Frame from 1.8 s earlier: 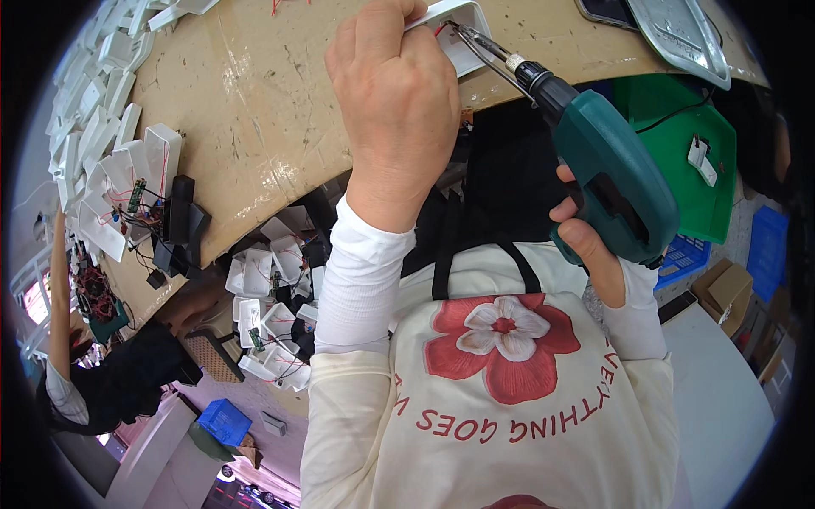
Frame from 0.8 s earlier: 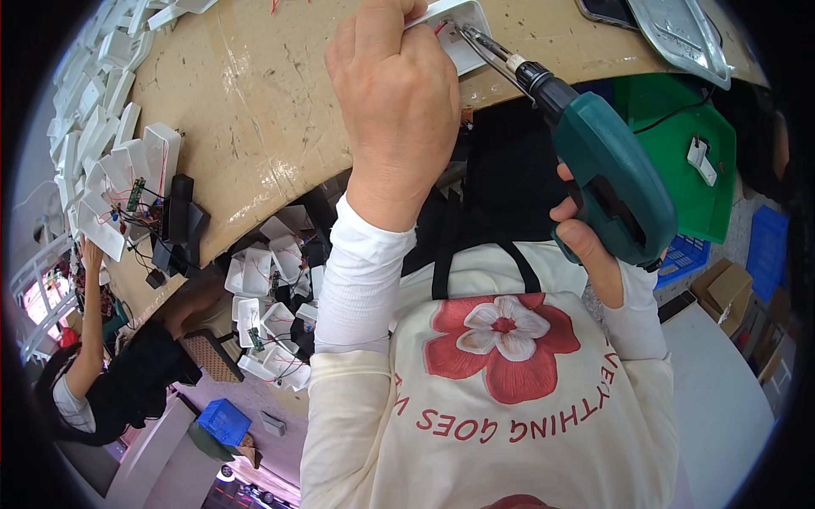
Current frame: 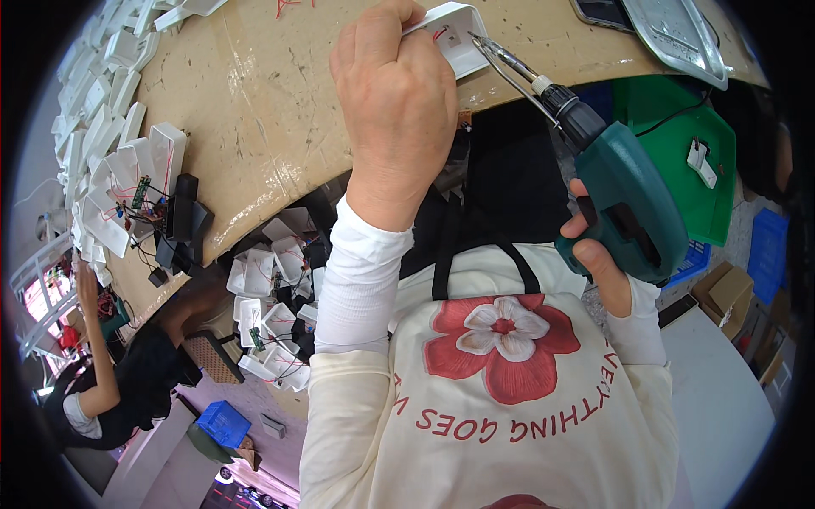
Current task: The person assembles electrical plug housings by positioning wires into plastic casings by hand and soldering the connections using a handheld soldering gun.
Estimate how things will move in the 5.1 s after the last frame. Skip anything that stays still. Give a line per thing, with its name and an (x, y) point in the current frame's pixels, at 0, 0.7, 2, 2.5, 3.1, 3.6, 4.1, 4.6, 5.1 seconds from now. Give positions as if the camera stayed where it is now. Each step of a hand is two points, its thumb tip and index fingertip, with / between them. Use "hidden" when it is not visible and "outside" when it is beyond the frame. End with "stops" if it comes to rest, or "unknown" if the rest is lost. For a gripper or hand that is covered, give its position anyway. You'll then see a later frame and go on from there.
green soldering gun: (620, 186) (602, 166) (598, 159) (593, 157) (595, 158) (596, 163) (591, 161) (592, 166) (599, 169)
right hand: (574, 245)/(595, 176) (561, 227)/(574, 163) (556, 220)/(567, 163) (552, 220)/(567, 164) (554, 222)/(568, 155) (553, 226)/(568, 160) (550, 222)/(566, 156) (547, 222)/(577, 170) (555, 229)/(574, 160)

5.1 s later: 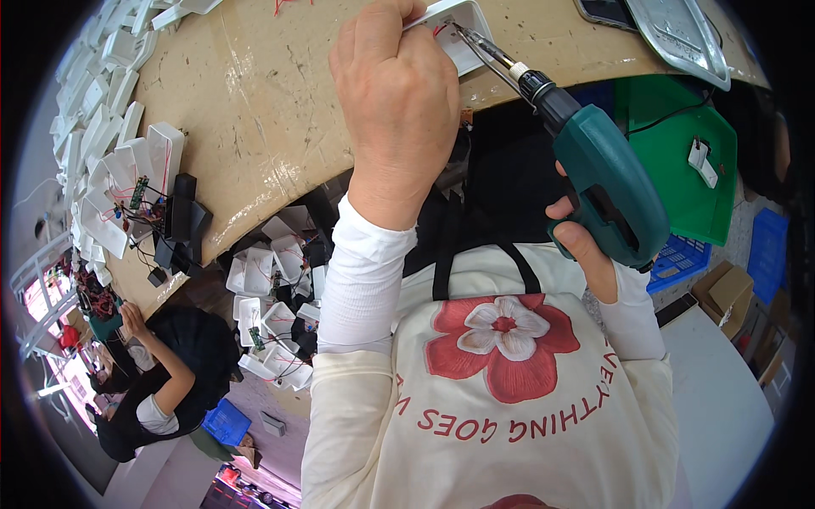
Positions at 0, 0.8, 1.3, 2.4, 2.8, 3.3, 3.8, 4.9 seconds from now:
green soldering gun: (600, 169) (597, 164) (594, 158) (597, 160) (597, 160) (597, 159) hidden (717, 151)
left hand: (451, 27)/(453, 19) (451, 27)/(453, 17) (454, 26)/(456, 17) (454, 26)/(455, 21) (453, 25)/(457, 22) (454, 25)/(455, 20) (436, 39)/(437, 32) (421, 53)/(422, 41)

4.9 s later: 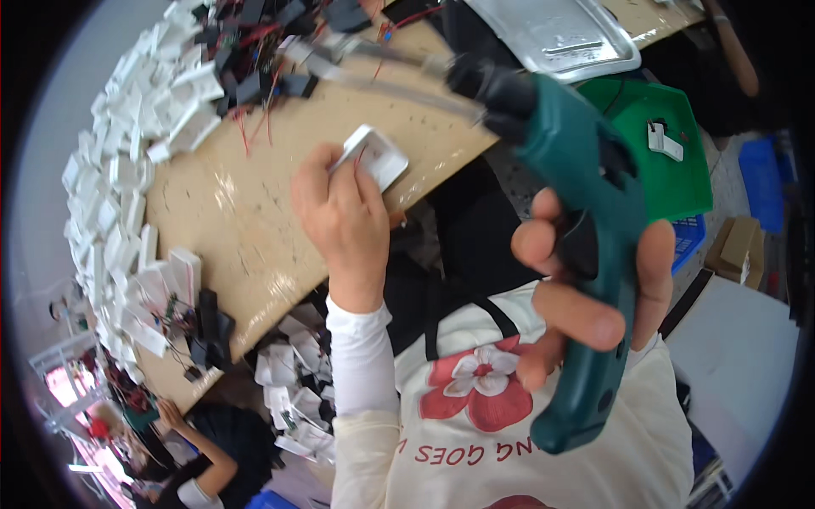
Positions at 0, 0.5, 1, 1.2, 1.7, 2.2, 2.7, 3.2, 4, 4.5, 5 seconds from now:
green soldering gun: (579, 165) (595, 165) (613, 166) (616, 167) (634, 167) (621, 137) (591, 135) (538, 114) (483, 118) (482, 116) (607, 205)
left hand: (357, 170)/(355, 161) (354, 164)/(351, 156) (358, 164)/(358, 152) (359, 170)/(357, 160) (358, 164)/(357, 158) (360, 164)/(358, 159) (362, 163)/(361, 162) (387, 182)/(383, 169) (424, 196)/(415, 188) (408, 202)/(399, 200) (376, 175)/(374, 175)

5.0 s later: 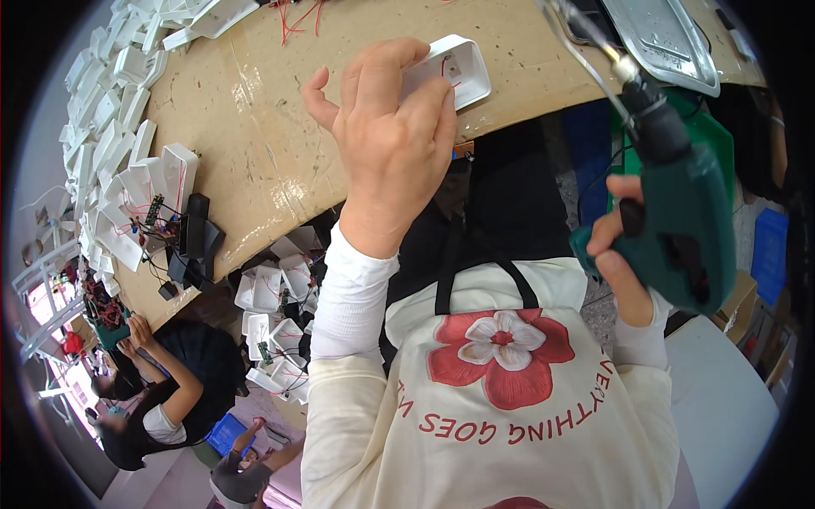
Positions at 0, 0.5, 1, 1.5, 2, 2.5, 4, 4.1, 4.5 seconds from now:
green soldering gun: (681, 210) (609, 240) (606, 223) (601, 199) (604, 188) (606, 186) (607, 182) (607, 182) (617, 191)
left hand: (441, 95)/(440, 94) (441, 85)/(434, 91) (442, 82)/(435, 82) (442, 81)/(437, 80) (449, 80)/(441, 77) stops
right hand: (598, 251)/(623, 177) (569, 291)/(586, 228) (564, 278)/(573, 217) (563, 259)/(571, 200) (567, 249)/(582, 215) (562, 250)/(579, 209) (572, 246)/(583, 191) (572, 245)/(583, 190) (578, 256)/(592, 190)

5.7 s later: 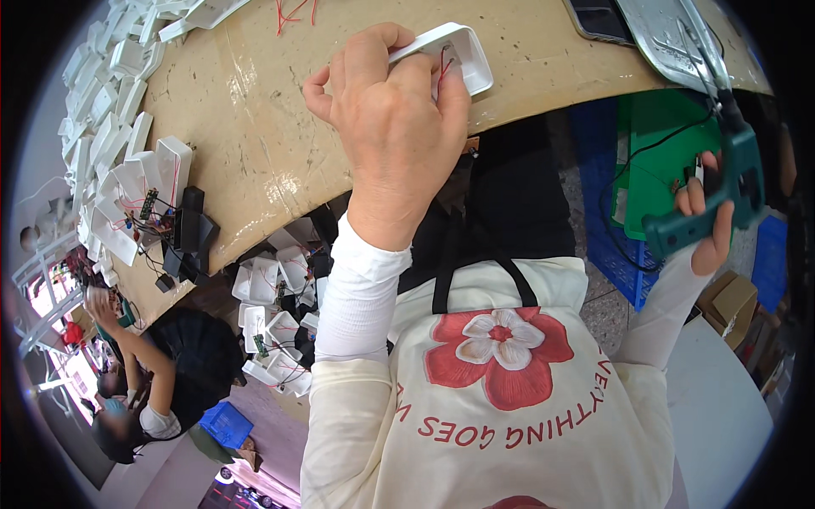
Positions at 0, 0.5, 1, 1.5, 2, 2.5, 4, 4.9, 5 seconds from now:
green soldering gun: (739, 172) (637, 210) (608, 191) (609, 184) (658, 225) (674, 220) (655, 100) (681, 86) (705, 121)
white plastic casing: (442, 64) (438, 63) (442, 63) (443, 62) (443, 65) (428, 73) (116, 172) (112, 183) (112, 183)
orange circuit board with red wires: (470, 146) (473, 141) (478, 140) (481, 139) (478, 142) (459, 142) (162, 167) (135, 193) (135, 193)
left hand: (436, 73)/(430, 74) (444, 71)/(435, 66) (446, 72)/(436, 68) (444, 71)/(437, 67) (436, 70)/(433, 66) (428, 83)/(387, 37) (128, 172)/(108, 191) outside outside
right hand: (728, 201)/(715, 152) (596, 270)/(607, 196) (560, 250)/(576, 188) (561, 246)/(577, 195) (596, 282)/(613, 206) (633, 266)/(643, 193) (622, 152)/(627, 80) (662, 150)/(660, 84) (665, 140)/(665, 83)

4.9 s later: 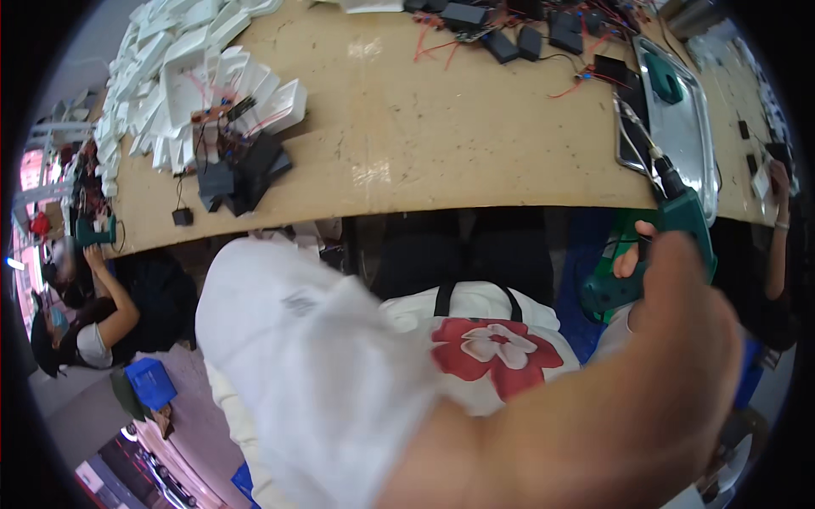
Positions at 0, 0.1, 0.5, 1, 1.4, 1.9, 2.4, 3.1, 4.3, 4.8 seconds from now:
green soldering gun: (684, 227) (692, 251) (681, 185) (699, 175) (691, 152) (689, 161) (683, 155) (670, 145) (680, 166) (692, 190)
white plastic casing: hidden hidden hidden (173, 135) (172, 117) outside (316, 5) hidden hidden hidden
white plastic casing: hidden hidden hidden hidden hidden (229, 49) (229, 49) (270, 30) (350, 75) (350, 75)
white plastic casing: hidden hidden hidden hidden hidden hidden (210, 64) (282, 10) (350, 16) (345, 21)
left hand: (505, 496)/(532, 488) (497, 500)/(525, 490) (486, 364)/(512, 308) (169, 150)/(159, 140) (165, 126)/(168, 123) outside (205, 78)/(183, 86) outside outside/(319, 6) (295, 69)/(281, 65)
right hand: (657, 261)/(672, 221) (662, 255)/(676, 220) (654, 230)/(661, 186) (690, 199)/(683, 165) (678, 174)/(667, 147) (674, 178)/(666, 149) (667, 173)/(658, 149) (656, 162)/(650, 139) (672, 187)/(669, 158) (677, 220)/(682, 182)

